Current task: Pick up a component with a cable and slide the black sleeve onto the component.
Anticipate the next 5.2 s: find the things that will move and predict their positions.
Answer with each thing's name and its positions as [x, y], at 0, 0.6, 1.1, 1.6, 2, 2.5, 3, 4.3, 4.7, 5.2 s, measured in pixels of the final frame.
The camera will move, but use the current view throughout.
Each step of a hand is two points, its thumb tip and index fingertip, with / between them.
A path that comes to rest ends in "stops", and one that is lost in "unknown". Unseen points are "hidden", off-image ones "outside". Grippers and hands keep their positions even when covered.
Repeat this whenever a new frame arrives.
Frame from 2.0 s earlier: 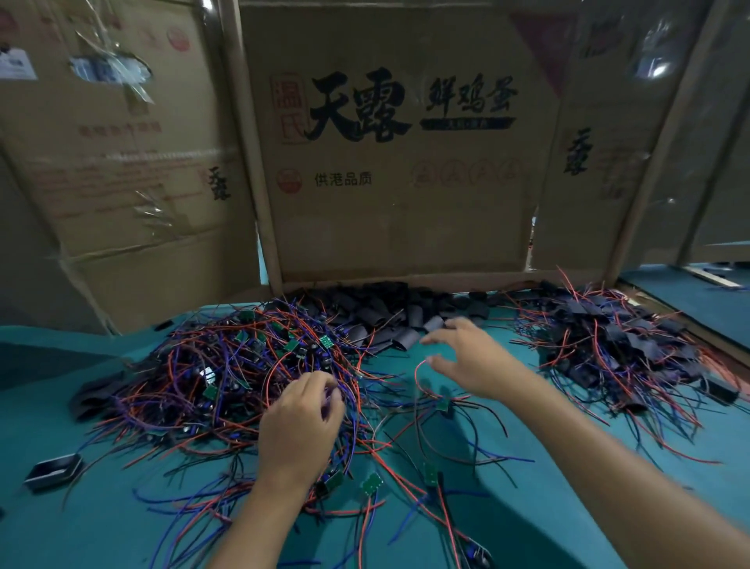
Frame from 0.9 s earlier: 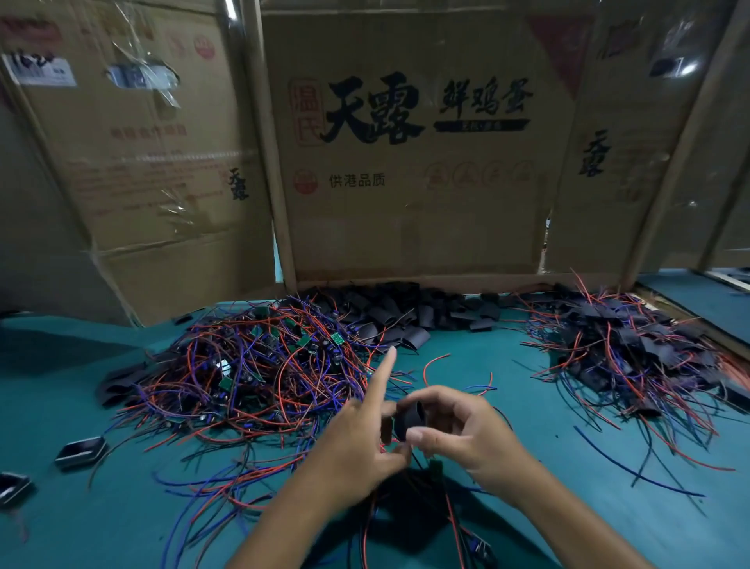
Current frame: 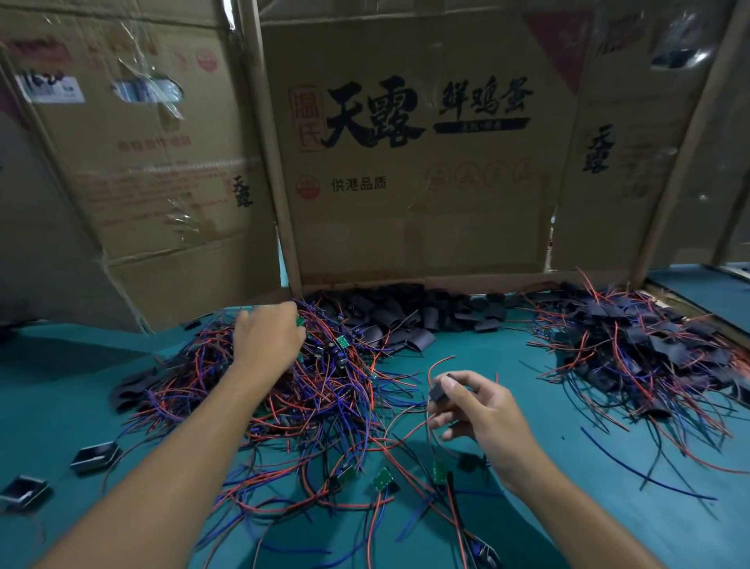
black sleeve: [439, 392] [433, 400] [447, 384] [437, 396] [517, 342] [502, 352] [498, 355] [502, 351] [512, 348] [507, 362]
small circuit board with red and blue wires: [300, 321] [372, 404] [423, 441] [414, 432] [392, 411] [394, 410] [395, 411] [388, 409] [389, 408] [400, 412]
left hand: [300, 322]/[289, 322] [378, 395]/[396, 398] [431, 443]/[448, 450] [426, 412]/[438, 432] [401, 400]/[408, 416] [401, 400]/[406, 422] [403, 402]/[406, 422] [405, 401]/[403, 417] [398, 400]/[403, 418] [406, 406]/[408, 425]
right hand: [444, 382]/[433, 391] [436, 392]/[424, 392] [455, 378]/[433, 379] [441, 378]/[425, 383] [537, 340]/[509, 333] [519, 347]/[490, 333] [514, 347]/[489, 338] [515, 353]/[495, 332] [531, 341]/[499, 335] [517, 339]/[501, 365]

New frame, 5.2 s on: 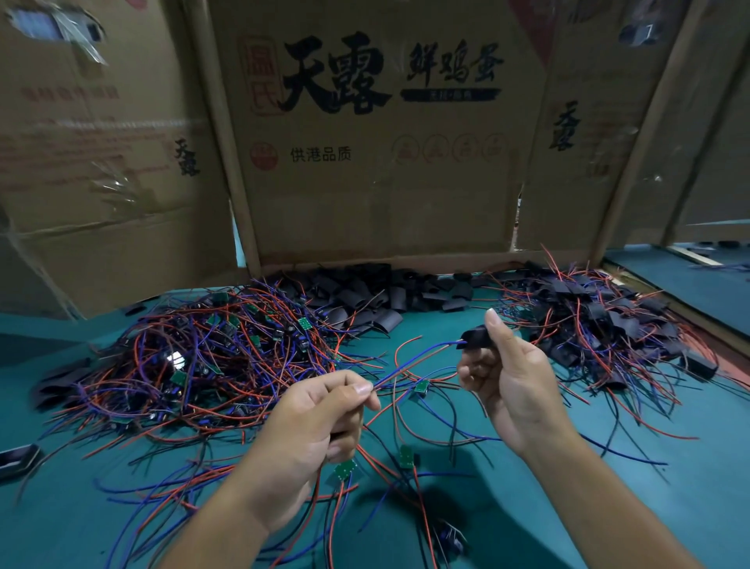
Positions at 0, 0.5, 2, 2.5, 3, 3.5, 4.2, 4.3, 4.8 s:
black sleeve: [477, 339] [462, 348] [406, 369] [413, 376] [404, 384] [401, 390] [416, 375] [444, 348] hidden
small circuit board with red and blue wires: [361, 398] [367, 399] [387, 387] [387, 391] [389, 393] [395, 394] [414, 379] [442, 353] hidden
small circuit board with red and blue wires: hidden hidden hidden hidden hidden hidden hidden [304, 468] [294, 434]
left hand: [369, 390]/[372, 410] [372, 388]/[381, 416] [382, 395]/[386, 402] [387, 386]/[385, 411] [387, 393]/[387, 416] [390, 402]/[391, 423] [367, 388]/[361, 411] [335, 372]/[334, 397] [347, 451]/[320, 440]
right hand: [487, 315]/[470, 343] [472, 322]/[456, 353] [414, 369]/[401, 352] [425, 382]/[415, 364] [411, 385]/[402, 370] [401, 397]/[390, 377] [415, 372]/[416, 361] [442, 348]/[438, 341] [578, 265]/[610, 265]

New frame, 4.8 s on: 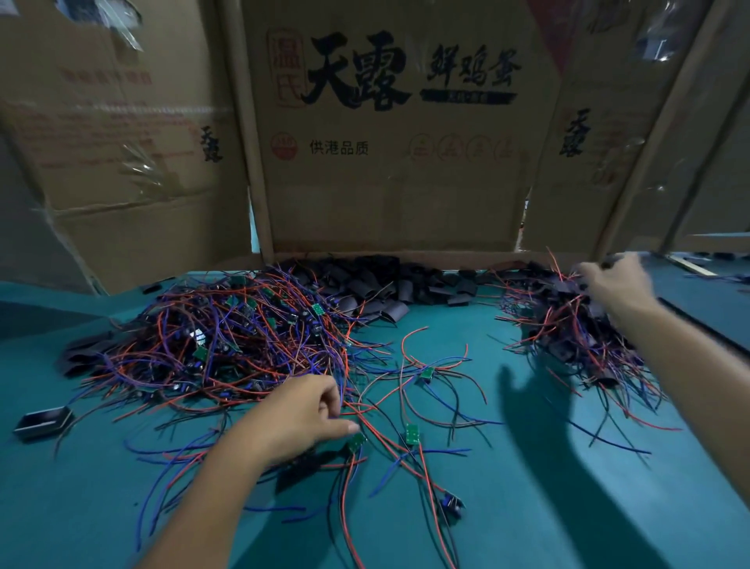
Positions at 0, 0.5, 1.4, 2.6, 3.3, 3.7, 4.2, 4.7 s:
black sleeve: hidden hidden [415, 336] [436, 336] [466, 319] [462, 325] [420, 354] [403, 364]
small circuit board with red and blue wires: [316, 406] [310, 369] [326, 363] [377, 387] [387, 410] [385, 413] [376, 385] [377, 380]
left hand: [360, 426]/[335, 415] [331, 350]/[320, 355] [342, 346]/[343, 341] [390, 378]/[393, 390] [405, 407]/[404, 416] [404, 410]/[402, 424] [395, 391]/[401, 373] [388, 384]/[383, 373]
right hand: [580, 267]/[610, 269] [414, 305]/[418, 299] [428, 323]/[402, 323] [440, 334]/[423, 341] [476, 300]/[462, 326] [466, 307]/[453, 333] [416, 354]/[405, 352] [395, 365]/[393, 368]

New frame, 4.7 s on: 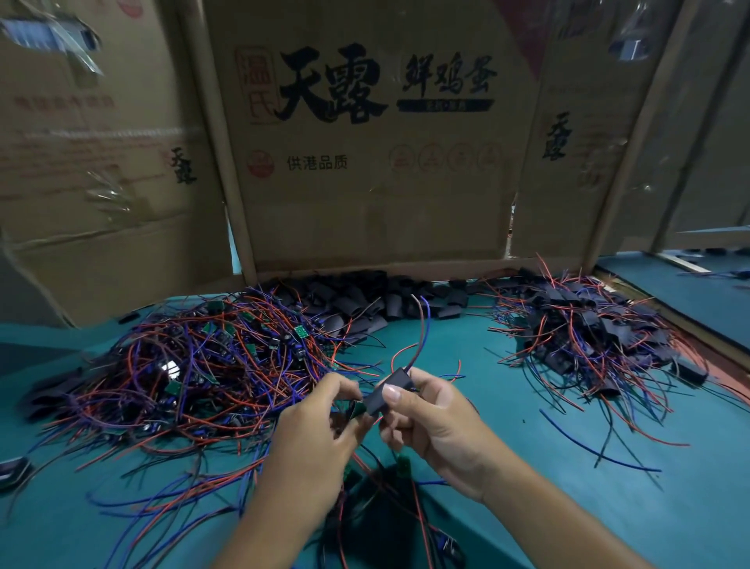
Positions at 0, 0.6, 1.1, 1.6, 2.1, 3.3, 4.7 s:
black sleeve: [387, 392] [394, 387] [393, 394] [388, 405] [387, 399] [419, 359] hidden
small circuit board with red and blue wires: [357, 412] [371, 405] [373, 404] [377, 409] [381, 404] [415, 365] hidden
left hand: [372, 414]/[365, 403] [368, 416]/[369, 412] [365, 415]/[374, 403] [371, 419]/[375, 423] [363, 410]/[362, 424] [366, 403]/[366, 418] [346, 402]/[350, 405]
right hand: [376, 395]/[376, 396] [390, 381]/[386, 393] [383, 382]/[381, 399] [386, 400]/[376, 407] [381, 402]/[379, 404] [412, 365]/[407, 361] [461, 316]/[451, 308]

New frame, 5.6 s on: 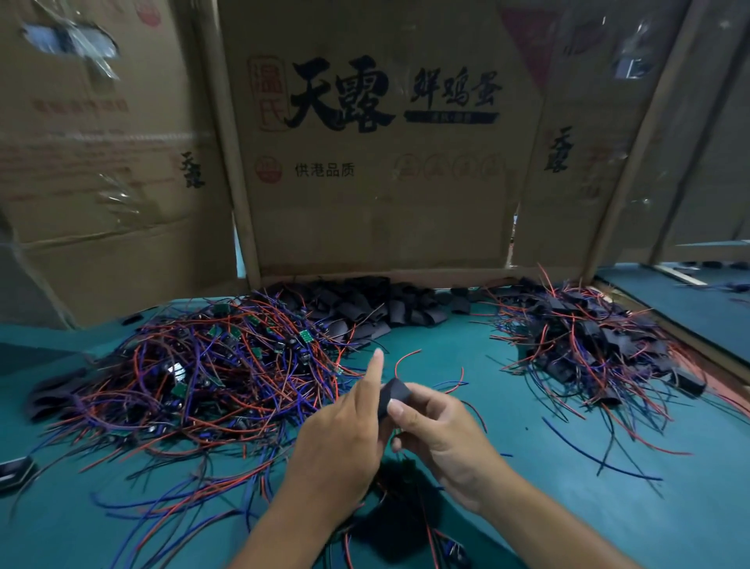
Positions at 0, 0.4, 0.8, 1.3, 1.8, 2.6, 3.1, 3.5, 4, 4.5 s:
black sleeve: [393, 398] [412, 383] [407, 383] [405, 385] [408, 384] [415, 378] [424, 378] [404, 400] [402, 404] [390, 413]
small circuit board with red and blue wires: [306, 337] [306, 337] [321, 328] [326, 308] [331, 285] [301, 340] [280, 339] [283, 335] [279, 335] [336, 370]
left hand: [402, 411]/[385, 349] [378, 404]/[360, 353] [309, 326]/[317, 326] [294, 336]/[312, 328] [323, 287]/[329, 274] [297, 342]/[303, 333] [278, 338]/[282, 330] [274, 333]/[289, 322] [274, 333]/[276, 318] [354, 357]/[343, 360]
right hand: [377, 412]/[372, 405] [404, 387]/[401, 385] [396, 387]/[398, 388] [394, 389]/[397, 390] [399, 388]/[402, 392] [400, 389]/[405, 379] [420, 395]/[414, 372] [402, 414]/[386, 389] [404, 419]/[380, 391] [376, 433]/[384, 412]

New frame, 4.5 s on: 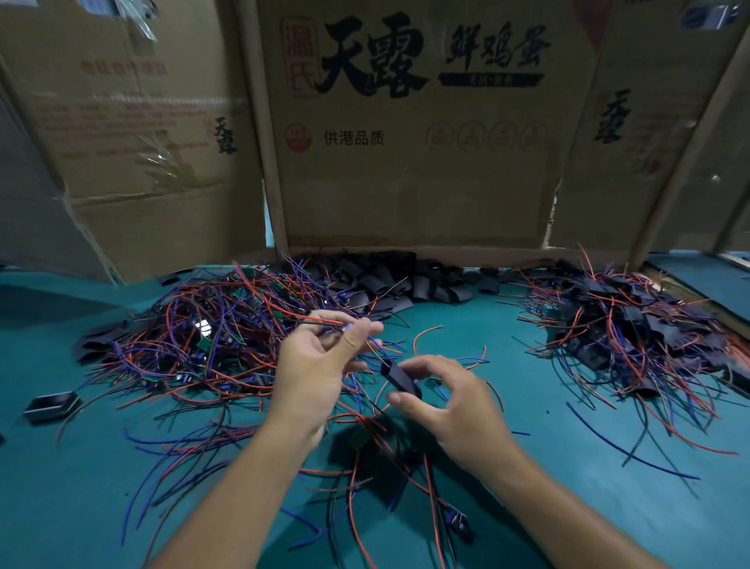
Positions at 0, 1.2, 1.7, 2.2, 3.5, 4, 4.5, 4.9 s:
black sleeve: [401, 379] [437, 366] [434, 369] [427, 375] hidden hidden hidden hidden
small circuit board with red and blue wires: [346, 330] [409, 358] [415, 362] [416, 370] hidden hidden hidden hidden
black sleeve: hidden hidden hidden hidden hidden hidden [429, 381] [426, 397]
left hand: [366, 320]/[356, 323] [401, 357]/[404, 357] [411, 361]/[410, 355] [411, 374]/[407, 369] [373, 340]/[382, 353] [383, 347]/[388, 360] [433, 393]/[425, 369] [426, 404]/[430, 370]
right hand: [384, 397]/[395, 378] [420, 372]/[410, 348] [414, 375]/[406, 344] [411, 380]/[404, 355] [493, 276]/[495, 266] [496, 278]/[491, 277] [452, 367]/[431, 373] [431, 412]/[425, 378]

